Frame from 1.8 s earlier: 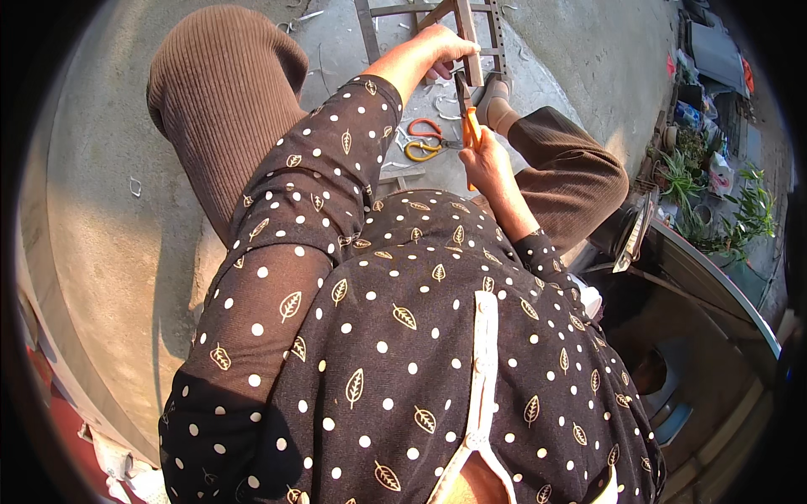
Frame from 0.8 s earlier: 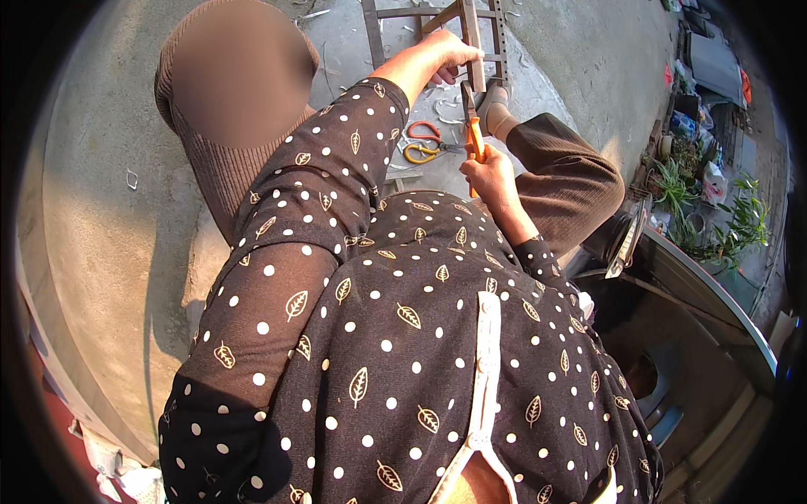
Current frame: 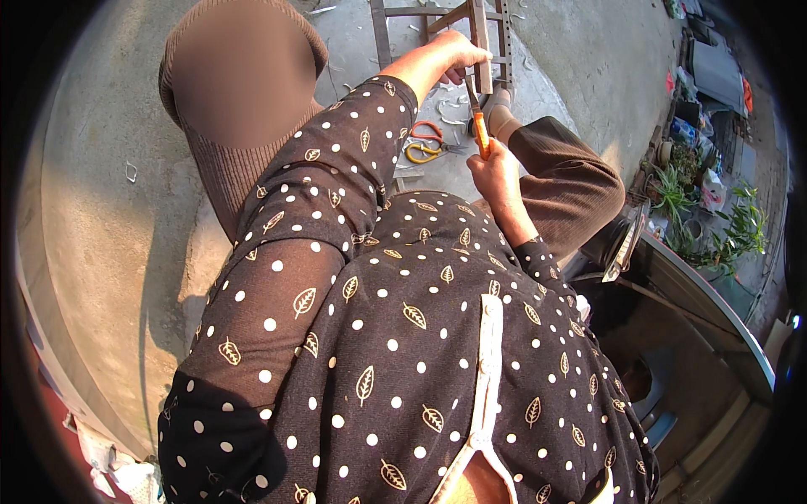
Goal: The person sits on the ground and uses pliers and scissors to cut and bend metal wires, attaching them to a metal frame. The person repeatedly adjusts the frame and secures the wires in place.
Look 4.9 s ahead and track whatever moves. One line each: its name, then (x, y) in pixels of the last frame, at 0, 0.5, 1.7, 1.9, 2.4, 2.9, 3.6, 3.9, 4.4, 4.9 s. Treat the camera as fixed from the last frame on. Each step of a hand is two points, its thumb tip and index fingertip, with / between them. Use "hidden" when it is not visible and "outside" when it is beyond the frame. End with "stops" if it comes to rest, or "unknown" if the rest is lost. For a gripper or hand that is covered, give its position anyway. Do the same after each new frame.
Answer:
orange-handled pliers: (479, 123) (475, 120) (470, 127) (464, 127) (445, 144) (406, 136) stops
folding stool frame with drilled rails: (454, 28) (455, 29) (452, 24) (450, 25) (449, 28) (436, 37) (431, 35) (432, 47) (441, 42) (485, 18)
long thin metal wire: hidden hidden hidden hidden hidden hidden (436, 68) (436, 70) (449, 64) (539, 16)
left hand: (495, 59)/(469, 66) (494, 60)/(472, 66) (483, 56)/(469, 64) (480, 57)/(467, 65) (471, 54)/(459, 65) (434, 44)/(436, 57) (416, 62)/(413, 65) (411, 63)/(406, 65) (424, 67)/(415, 57) (454, 37)/(451, 13)
right hand: (472, 157)/(479, 150) (467, 151)/(477, 141) (461, 160)/(441, 137) (453, 168)/(445, 137) (444, 176)/(440, 165) (457, 75)/(432, 84) (444, 68)/(437, 72) (445, 65)/(437, 68) (457, 63)/(451, 74) (445, 48)/(442, 44)

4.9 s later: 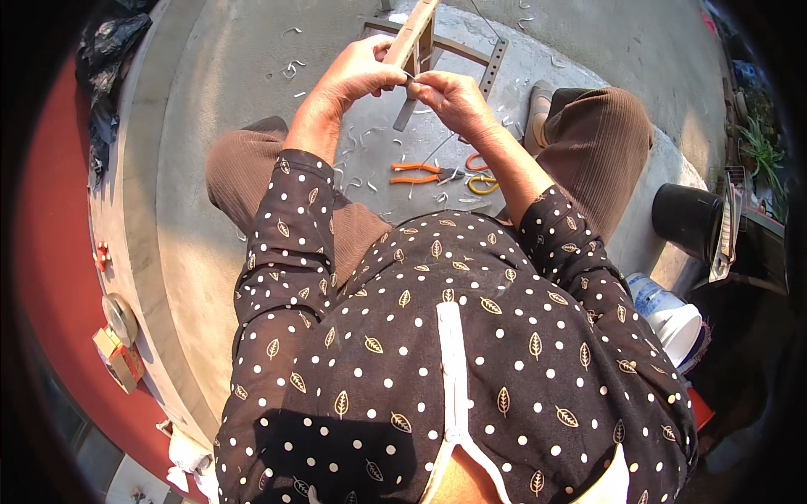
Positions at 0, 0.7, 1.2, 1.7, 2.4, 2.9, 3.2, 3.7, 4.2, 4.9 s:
folding stool frame with drilled rails: (429, 48) (453, 113) (476, 129) (485, 141) (475, 139) (473, 138) (474, 138) (477, 140) (477, 139) (457, 125)
long thin metal wire: (477, 15) (494, 79) (389, 77) (404, 104) (415, 94) (412, 94) (413, 94) (414, 91) (414, 88) (396, 58)
left hand: (408, 80)/(404, 59) (409, 96)/(405, 96) (426, 115)/(422, 107) (429, 122)/(424, 116) (415, 115)/(421, 117) (415, 117)/(421, 117) (418, 120)/(422, 116) (420, 125)/(410, 113) (420, 127)/(416, 120) (423, 104)/(436, 111)
right hand: (415, 90)/(416, 87) (420, 109)/(420, 116) (434, 129)/(433, 138) (440, 139)/(439, 148) (437, 147)/(437, 159) (431, 148)/(430, 160) (428, 147)/(428, 158) (425, 148)/(425, 159) (426, 155)/(422, 151) (440, 136)/(441, 151)

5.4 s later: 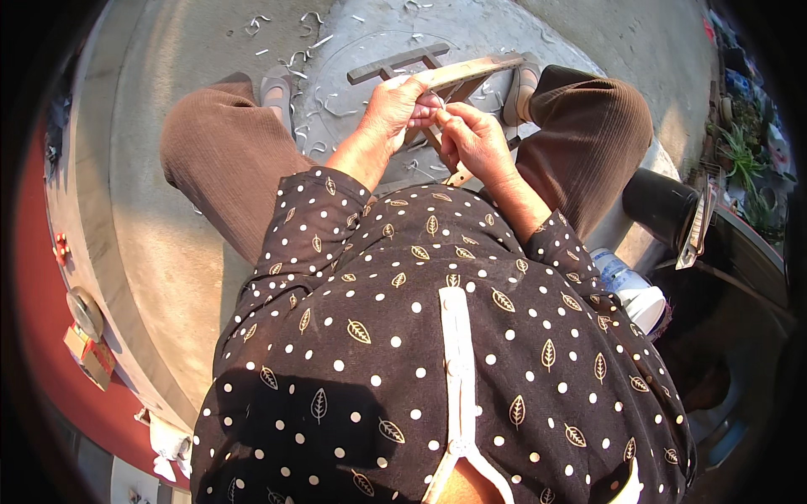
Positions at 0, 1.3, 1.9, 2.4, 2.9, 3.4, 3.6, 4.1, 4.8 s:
folding stool frame with drilled rails: (448, 92) (440, 105) (444, 104) (452, 109) (460, 93) (467, 92) stops
long thin metal wire: (359, 38) (328, 79) (294, 96) (336, 42) (397, 28) (418, 37) stops
left hand: (427, 75)/(433, 87) (497, 116)/(489, 123) (495, 110)/(489, 122) (458, 65)/(462, 87) (417, 54)/(425, 71) (424, 58)/(430, 74) (427, 59)/(432, 73) (425, 63)/(432, 76) (427, 68)/(435, 80)
right hand: (443, 114)/(434, 122) (498, 136)/(486, 143) (499, 128)/(488, 137) (471, 113)/(464, 120) (448, 108)/(446, 110) (451, 108)/(449, 110) (447, 111)/(444, 108) (449, 113)/(447, 115) (451, 112)/(449, 117)

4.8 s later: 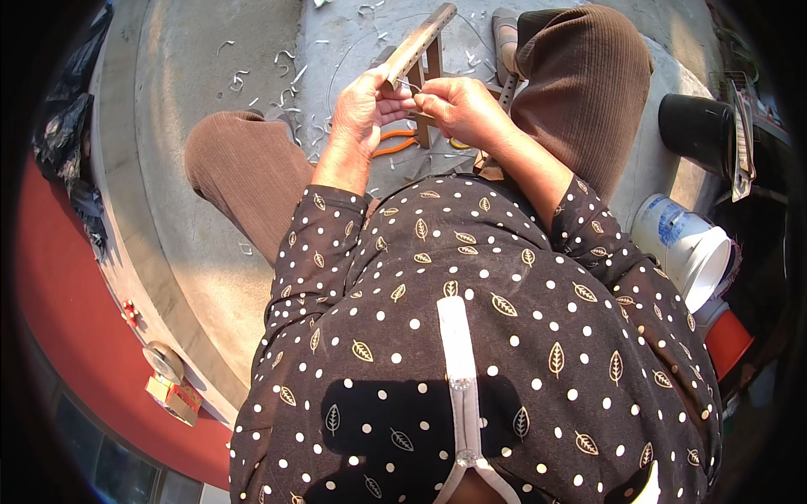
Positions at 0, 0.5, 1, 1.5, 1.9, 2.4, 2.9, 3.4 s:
folding stool frame with drilled rails: (431, 73) (431, 73) (431, 75) (419, 97) (424, 90) (422, 87) (415, 90) (383, 71)
long thin metal wire: (348, 49) (345, 51) (337, 58) (308, 79) (293, 89) (292, 99) (274, 141) (259, 133)
left hand: (379, 69)/(397, 75) (382, 68)/(397, 76) (394, 76)/(405, 86) (401, 70)/(412, 82) (462, 66)/(458, 46) (477, 95)/(479, 64) (480, 102)/(471, 65) (391, 25)/(434, 28)
right hand: (416, 103)/(421, 107) (423, 96)/(430, 110) (420, 101)/(427, 113) (429, 88)/(429, 100) (477, 76)/(472, 88) (487, 112)/(478, 122) (490, 110)/(479, 115) (461, 97)/(451, 106)

